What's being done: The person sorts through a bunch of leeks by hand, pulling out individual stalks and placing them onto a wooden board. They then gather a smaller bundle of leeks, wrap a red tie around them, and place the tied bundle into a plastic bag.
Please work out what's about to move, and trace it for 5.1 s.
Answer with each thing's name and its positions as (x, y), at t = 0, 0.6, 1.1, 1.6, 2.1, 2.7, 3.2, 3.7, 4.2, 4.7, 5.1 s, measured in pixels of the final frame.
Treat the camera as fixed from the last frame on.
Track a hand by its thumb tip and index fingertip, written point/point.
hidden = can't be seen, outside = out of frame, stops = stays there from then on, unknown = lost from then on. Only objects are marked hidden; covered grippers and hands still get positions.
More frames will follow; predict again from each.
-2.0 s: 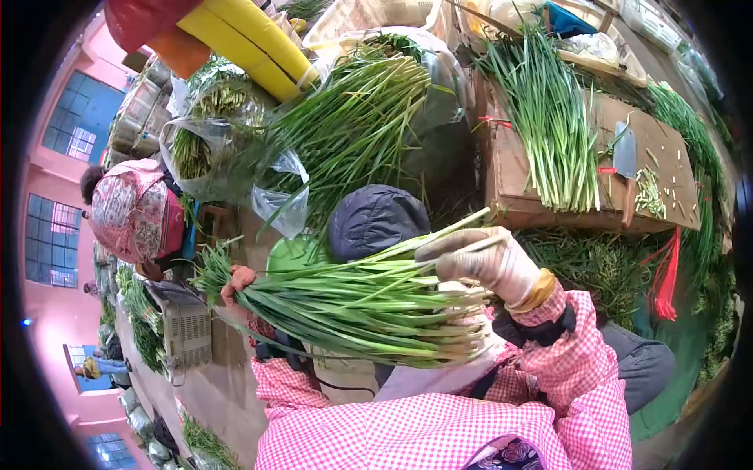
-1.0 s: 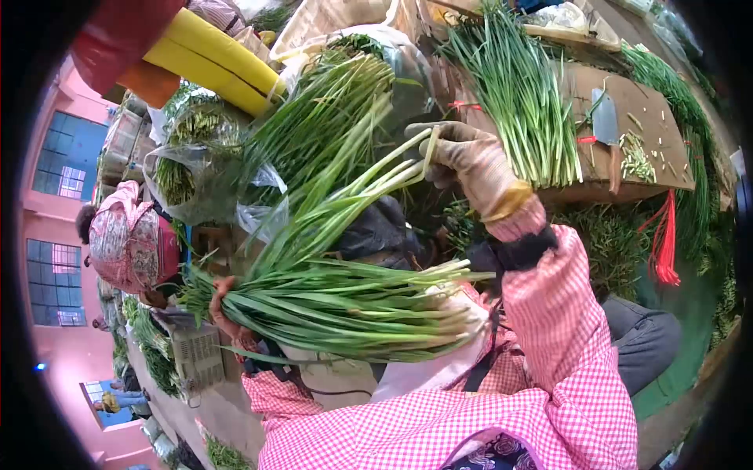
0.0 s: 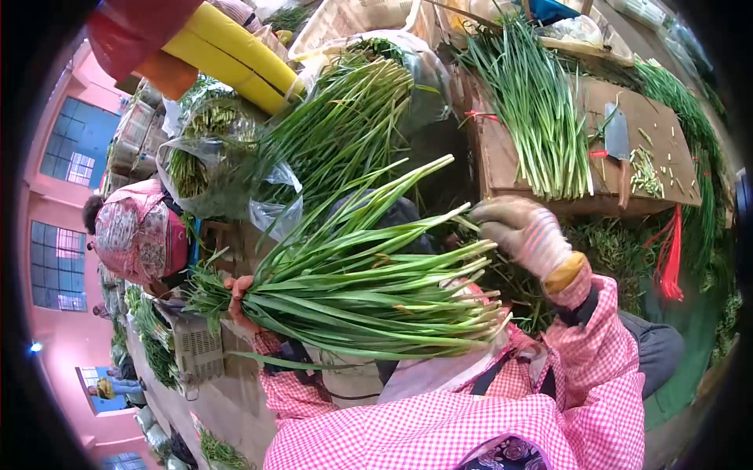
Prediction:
bunch of green leeks: (353, 288) (342, 285) (377, 278) (373, 280) (366, 289) (370, 288) (365, 289) (364, 290) (347, 291) (368, 293) (364, 295)
left hand: (235, 303)/(226, 286) (228, 306)/(220, 284) (243, 312)/(245, 298) (249, 312)/(249, 300) (252, 306)/(256, 300) (249, 304)/(250, 297) (246, 301)/(256, 290) (247, 302)/(253, 293) (250, 301)/(259, 293) (254, 302)/(265, 293) (257, 301)/(266, 291)
right hand: (484, 232)/(482, 216) (457, 208)/(444, 235) (482, 192)/(471, 159) (472, 212)/(462, 202) (624, 182)/(615, 174) (463, 232)/(458, 222) (504, 227)/(502, 232) (513, 213)/(506, 220) (417, 324)/(412, 312) (473, 230)/(455, 223) (437, 287)/(429, 280)

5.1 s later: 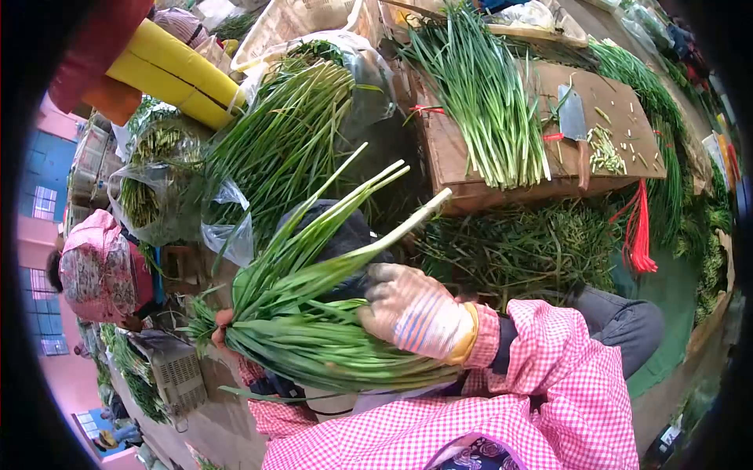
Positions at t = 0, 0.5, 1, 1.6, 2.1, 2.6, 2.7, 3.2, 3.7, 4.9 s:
bunch of green leeks: (320, 311) (335, 310) (332, 311) (333, 305) (327, 306) (326, 310) (322, 303) (327, 302) (314, 287) (324, 283)
left hand: (218, 329)/(224, 317) (220, 332)/(225, 321) (220, 329)/(228, 319) (217, 330)/(223, 322) (220, 328)/(225, 324) (213, 334)/(216, 323) (208, 329)/(212, 317) (217, 341)/(218, 329) (208, 336)/(207, 329) (214, 342)/(215, 336)
right hand: (392, 296)/(384, 290) (526, 207)/(512, 196) (417, 250)/(409, 245) (530, 246)/(538, 238) (431, 196)/(425, 191) (427, 228)/(417, 218) (414, 174)/(404, 162) (429, 268)/(416, 261) (439, 216)/(434, 200) (606, 219)/(599, 220)

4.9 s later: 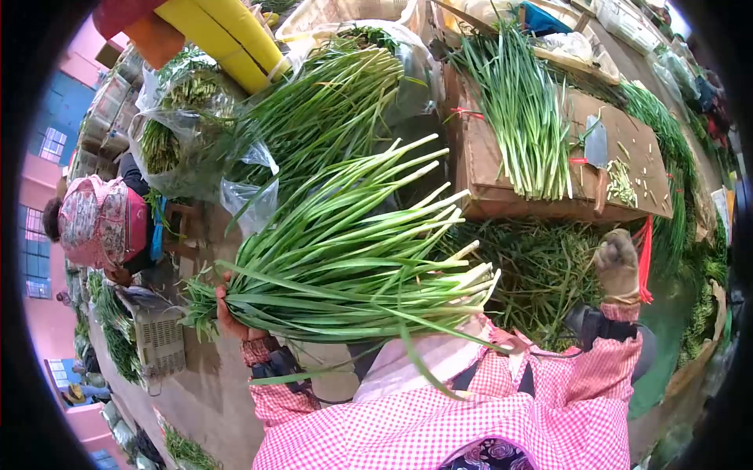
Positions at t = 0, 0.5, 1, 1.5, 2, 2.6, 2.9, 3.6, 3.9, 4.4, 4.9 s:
left hand: (220, 302)/(222, 296) (230, 297)/(235, 291) (236, 307)/(241, 280) (235, 302)/(237, 287) (232, 302)/(235, 293) (231, 303)/(236, 286) (223, 305)/(227, 287) (230, 305)/(234, 295) (234, 307)/(238, 294) stops
right hand: (621, 238)/(613, 238) (456, 237)/(445, 232) (465, 244)/(454, 231) (443, 260)/(431, 250) (445, 256)/(439, 249) (444, 281)/(440, 260) (413, 192)/(412, 189) (404, 227)/(402, 221) (537, 204)/(526, 192) (456, 267)/(441, 251) (531, 253)/(526, 240)

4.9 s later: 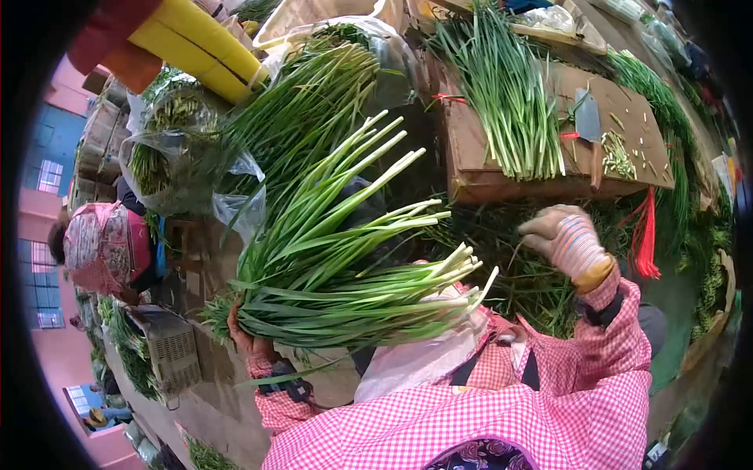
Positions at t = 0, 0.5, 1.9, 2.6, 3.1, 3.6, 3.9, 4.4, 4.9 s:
bunch of green leeks: (335, 258) (323, 259) (338, 251) (343, 240) (342, 244) (351, 242) (335, 243) (339, 242) (332, 248)
left hand: (233, 311)/(237, 298) (225, 309)/(228, 299) (243, 302)/(255, 292) (261, 307)/(274, 291) (284, 315)/(283, 300) (265, 301)/(275, 287) (263, 306)/(277, 290) (275, 303)/(284, 288) (261, 303)/(273, 288)
right hand: (521, 237)/(515, 224) (394, 247)/(384, 244) (500, 218)/(488, 209) (487, 224)/(480, 195) (522, 222)/(523, 206) (503, 218)/(494, 219) (504, 249)/(495, 239) (461, 238)/(462, 234) (438, 285)/(433, 266)

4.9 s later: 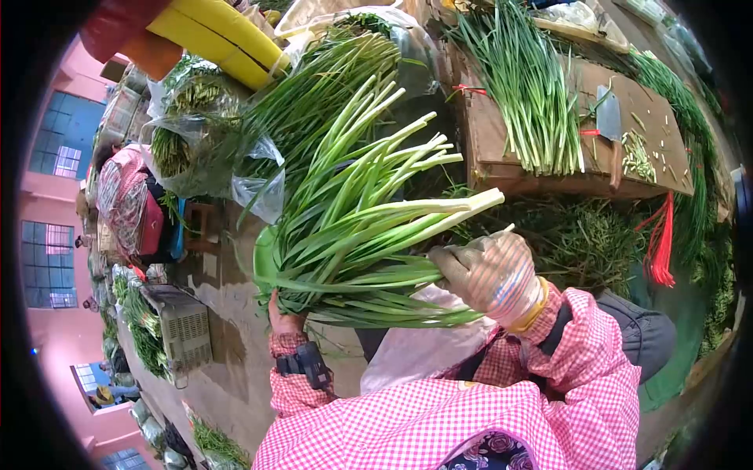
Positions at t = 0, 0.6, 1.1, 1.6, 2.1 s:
right hand: (449, 274)/(445, 254) (580, 245)/(579, 237) (475, 232)/(505, 185) (453, 249)/(447, 213) (660, 207)/(646, 213)

